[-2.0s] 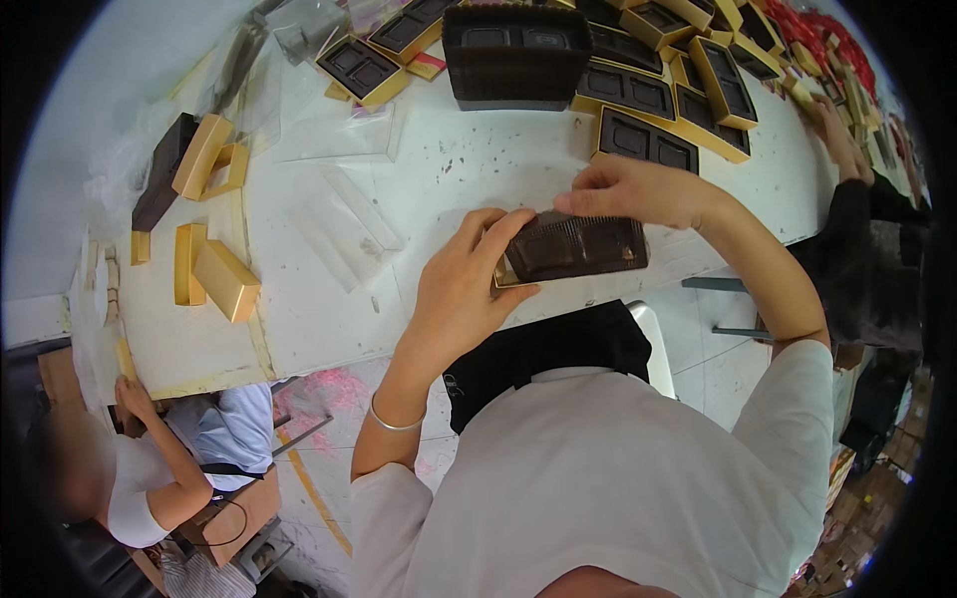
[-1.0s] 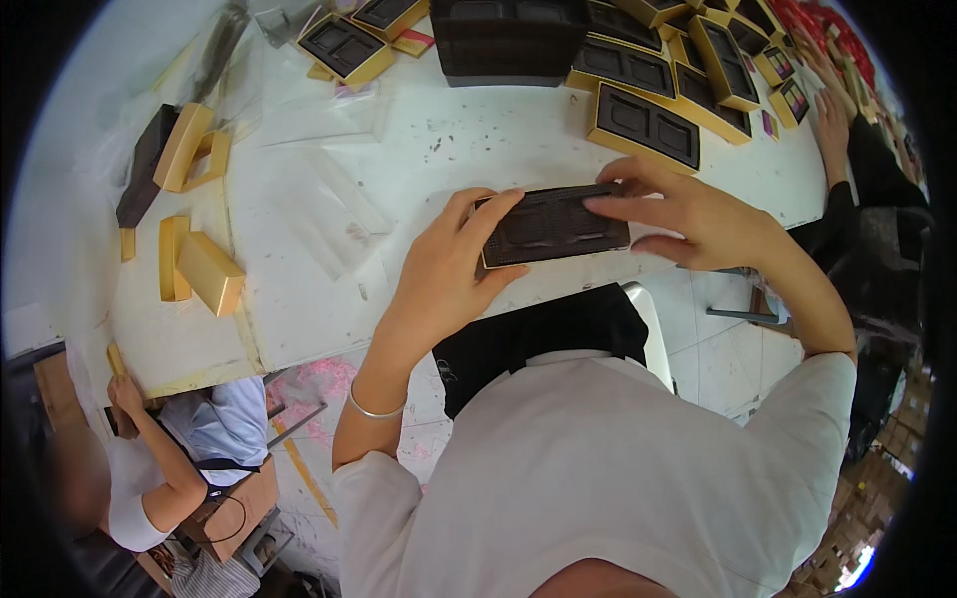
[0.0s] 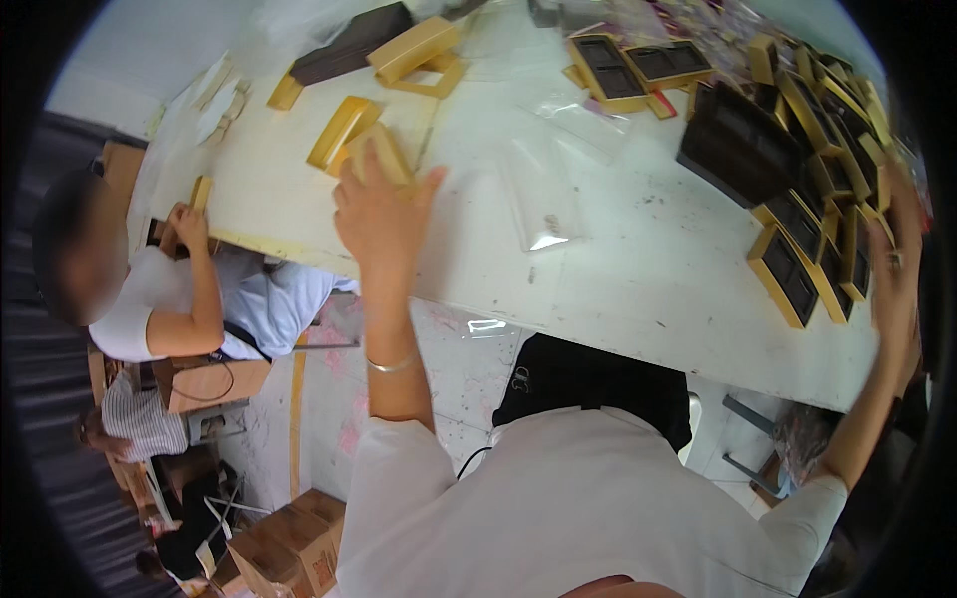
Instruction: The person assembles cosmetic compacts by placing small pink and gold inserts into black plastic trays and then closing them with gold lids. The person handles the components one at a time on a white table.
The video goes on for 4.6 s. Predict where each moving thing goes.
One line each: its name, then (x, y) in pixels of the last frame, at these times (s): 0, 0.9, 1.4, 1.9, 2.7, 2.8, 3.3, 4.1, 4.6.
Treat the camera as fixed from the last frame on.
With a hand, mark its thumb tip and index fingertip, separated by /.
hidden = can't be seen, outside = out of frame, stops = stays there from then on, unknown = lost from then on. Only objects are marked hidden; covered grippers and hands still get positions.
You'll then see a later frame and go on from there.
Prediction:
gold box frame: (381, 158) (674, 291) (684, 318) (685, 315) hidden hidden hidden hidden hidden
black plastic tray: hidden (774, 294) (695, 318) (686, 311) hidden hidden hidden hidden hidden
gold box frame: (342, 133) (342, 133) (342, 133) (342, 133) (342, 133) (392, 134) (685, 297) (707, 315) (695, 312)
black plastic tray: hidden hidden hidden hidden hidden hidden (755, 123) (703, 316) (688, 307)
left hand: (433, 176)/(368, 144) (655, 295)/(643, 212) (647, 332)/(685, 258) (640, 330)/(675, 267) (401, 152)/(361, 115) (391, 170)/(357, 137) (633, 320)/(652, 252) (651, 330)/(681, 269) (643, 330)/(675, 273)
right hand: (858, 222)/(867, 183) (800, 308)/(794, 291) (707, 305)/(715, 298) (728, 347)/(720, 318) (859, 210)/(868, 173) (794, 182)/(794, 142) (785, 163)/(796, 161) (722, 367)/(727, 313) (723, 360)/(718, 313)

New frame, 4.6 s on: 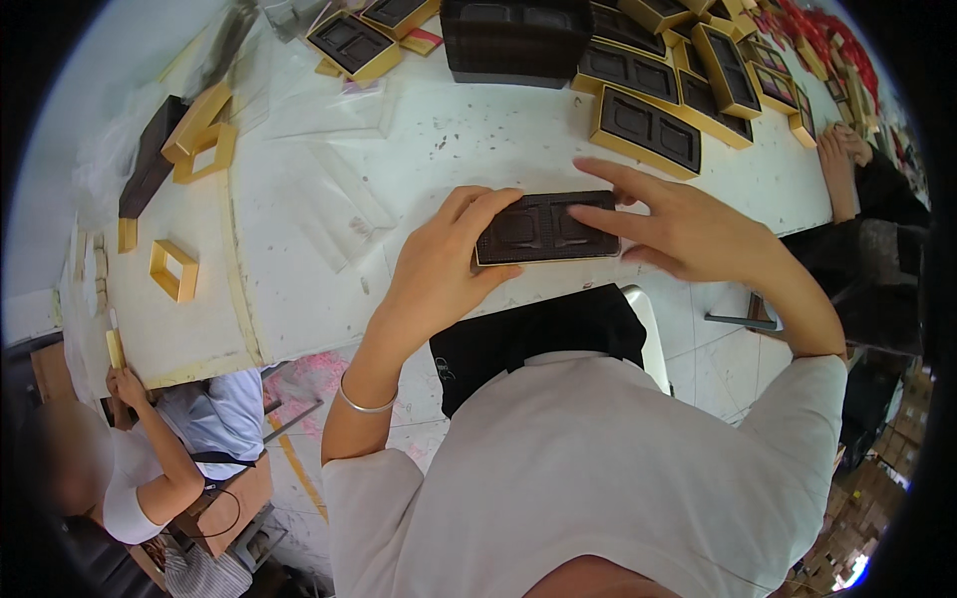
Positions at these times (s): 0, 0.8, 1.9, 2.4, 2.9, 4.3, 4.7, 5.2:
gold box frame: (547, 233) (625, 111) hidden hidden hidden hidden hidden hidden
black plastic tray: (547, 227) (632, 109) hidden hidden hidden hidden hidden hidden
gold box frame: (206, 154) (206, 154) (520, 224) (549, 232) (532, 234) hidden hidden hidden
black plastic tray: hidden hidden (626, 118) (551, 226) (534, 228) hidden hidden hidden
gold box frame: (173, 271) (173, 271) (173, 271) (173, 271) (173, 271) (479, 210) (537, 209) (556, 231)
black plastic tray: hidden hidden hidden hidden hidden (520, 17) outside (576, 223)
left hand: (513, 274)/(515, 200) (476, 271)/(434, 176) (571, 283)/(587, 232) (521, 272)/(524, 183) (506, 270)/(513, 194) (405, 191)/(463, 216) (521, 250)/(479, 162) (525, 266)/(544, 194)
right hand: (619, 263)/(583, 218) (693, 169)/(692, 111) (697, 118)/(680, 124) (556, 204)/(555, 149) (609, 232)/(586, 215) (575, 50)/(568, 40) (582, 13)/outside (596, 160)/(607, 174)

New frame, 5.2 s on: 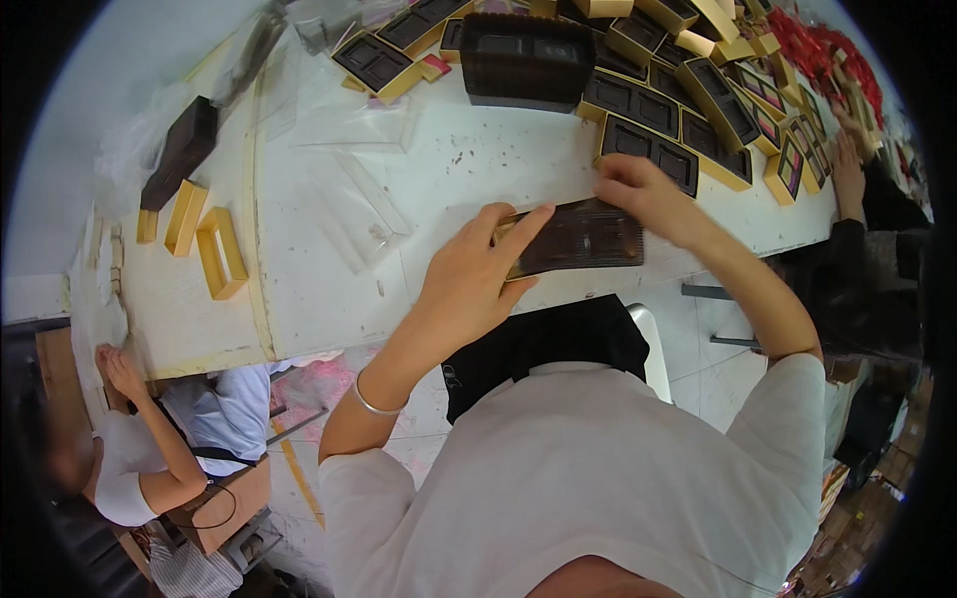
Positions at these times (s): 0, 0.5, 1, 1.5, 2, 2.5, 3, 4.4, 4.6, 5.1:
gold box frame: (559, 245) (539, 257) (528, 264) (569, 205) hidden hidden hidden hidden hidden hidden
black plastic tray: (577, 238) (540, 252) (534, 259) (601, 196) hidden hidden hidden hidden hidden hidden
gold box frame: (221, 253) (221, 253) (221, 253) (221, 253) (436, 218) (526, 233) (545, 235) outside hidden hidden
black plastic tray: hidden hidden hidden hidden (537, 41) (593, 218) (548, 233) outside hidden hidden
gold box frame: (185, 217) (185, 217) (185, 217) (185, 217) (185, 217) (185, 217) (185, 217) (185, 217) (191, 217) (492, 251)
black plastic tray: hidden hidden hidden hidden hidden hidden hidden hidden (523, 45) (544, 60)
left hand: (529, 277)/(547, 209) (507, 289)/(524, 219) (499, 289)/(515, 219) (294, 224)/(225, 208) (414, 291)/(374, 216) (501, 277)/(494, 196) (515, 274)/(508, 203) (213, 204)/(175, 186) (205, 236)/(178, 227) (485, 300)/(457, 214)
right hand: (597, 179)/(607, 192) (616, 264)/(583, 246) (600, 285)/(569, 233) (644, 237)/(630, 201) (570, 70)/(573, 63) (599, 197)/(598, 189) (598, 275)/(563, 207) (723, 58)/(722, 10) (594, 80)/(576, 55) (617, 90)/(616, 79)

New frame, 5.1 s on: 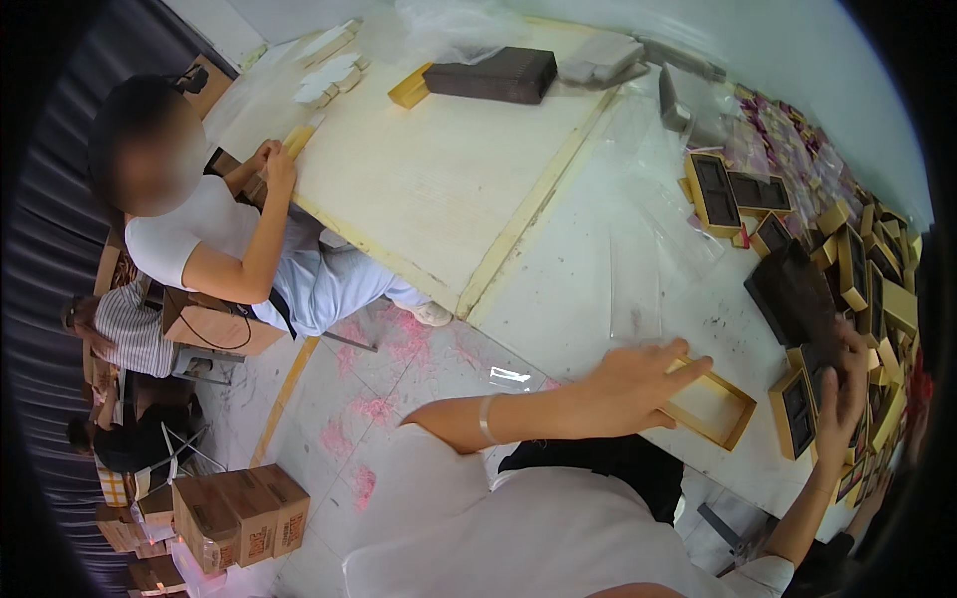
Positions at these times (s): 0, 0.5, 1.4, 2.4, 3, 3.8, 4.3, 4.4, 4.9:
gold box frame: (706, 401) (713, 423) (697, 423) hidden hidden hidden hidden hidden hidden
black plastic tray: (812, 311) (716, 419) (700, 420) hidden hidden hidden hidden hidden hidden
gold box frame: (410, 87) (410, 87) (410, 87) (413, 88) (551, 223) (718, 426) (720, 430) (719, 428) (734, 431)
black plastic tray: hidden hidden hidden (804, 289) (808, 293) (726, 425) (720, 426) (719, 425) (733, 429)
left hand: (664, 422)/(709, 360) (684, 435)/(718, 391) (669, 426)/(717, 390) (420, 109)/(404, 88) (517, 266)/(504, 246) (684, 434)/(730, 390) (682, 436)/(730, 394) (682, 436)/(732, 394) (685, 433)/(733, 375)
right hand: (827, 367)/(832, 360) (736, 422)/(754, 401) (734, 453)/(727, 427) (830, 338)/(834, 322) (825, 349)/(834, 351) (749, 439)/(767, 411) (748, 466)/(748, 442) (746, 460)/(746, 436) (742, 470)/(774, 428)

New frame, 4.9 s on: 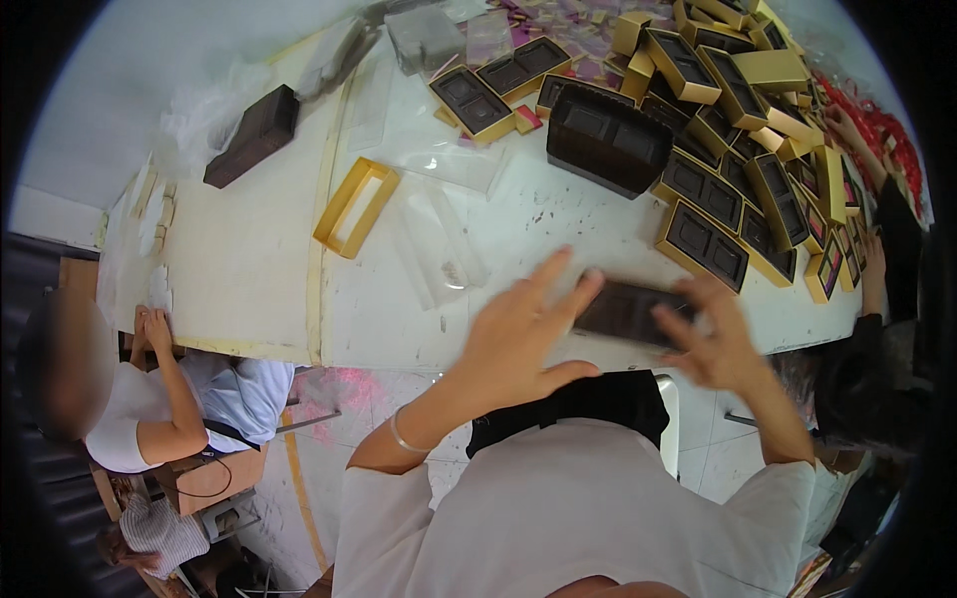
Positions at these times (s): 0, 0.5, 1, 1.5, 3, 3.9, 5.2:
gold box frame: (356, 206) (339, 211) (589, 314) (600, 317) (640, 265) (562, 264) (562, 264)
black plastic tray: hidden (613, 118) (660, 276) (602, 315) (641, 262) (563, 263) (563, 263)
stack of black plastic trays: (609, 141) (609, 141) (609, 141) (609, 141) (609, 141) (452, 191) (262, 201)
clear plastic cover: (440, 245) (440, 245) (440, 245) (440, 245) (328, 209) hidden hidden
gold box with black tray: (471, 103) (471, 103) (471, 103) (471, 103) (471, 103) (411, 117) (379, 118)
left hand: (574, 351)/(579, 268) (354, 240)/(311, 204) (571, 349)/(571, 264) (573, 347)/(578, 274) (404, 238)/(379, 197) (427, 128)/(434, 79) (489, 177)/(478, 133)
right hand: (678, 343)/(682, 285) (656, 172)/(658, 155) (710, 247)/(714, 258) (645, 349)/(634, 282) (682, 306)/(674, 250) (493, 219)/(436, 167) (528, 62)/(532, 44)

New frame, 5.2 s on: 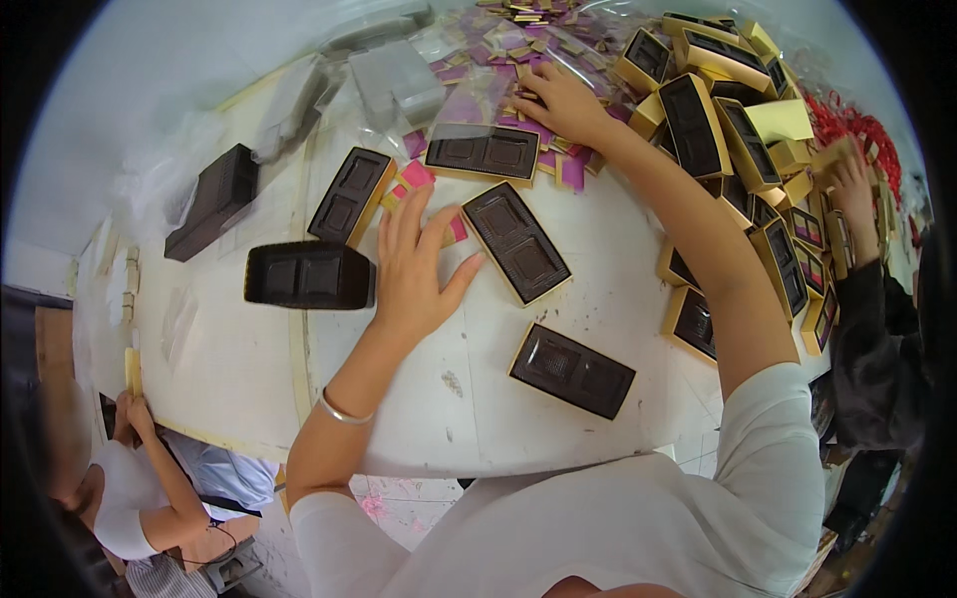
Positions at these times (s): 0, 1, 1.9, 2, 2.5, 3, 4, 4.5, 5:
gold box with black tray: (351, 197) (350, 191) (397, 358) (397, 358) (418, 314) (416, 316) (424, 329) stops
gold box with black tray: (516, 242) (516, 242) (516, 242) (516, 242) (516, 242) (516, 242) (516, 242) (516, 242) (529, 261)
bunch of purple and gold inserts: (535, 93) (563, 225) (428, 325) (409, 313) (567, 233) (573, 251) (437, 277) (448, 290) hidden
purple and gold insert: hidden hidden (396, 345) (376, 343) (397, 325) (390, 324) hidden hidden hidden
purple and gold insert: hidden hidden hidden hidden hidden hidden (438, 236) (523, 245) (511, 254)
left hand: (482, 261)/(467, 211) (422, 192)/(396, 162) (399, 349)/(388, 315) (379, 336)/(367, 321) (407, 335)/(389, 302) (400, 339)/(398, 324) (402, 230)/(455, 221) (477, 299)/(468, 249) (496, 299)/(485, 237)
right hand: (514, 106)/(517, 84) (557, 249)/(556, 209) (431, 355)/(397, 328) (411, 348)/(380, 319) (544, 256)/(560, 234) (554, 270)/(563, 243) (446, 240)/(417, 220) (534, 249)/(518, 226) (527, 279)/(509, 266)

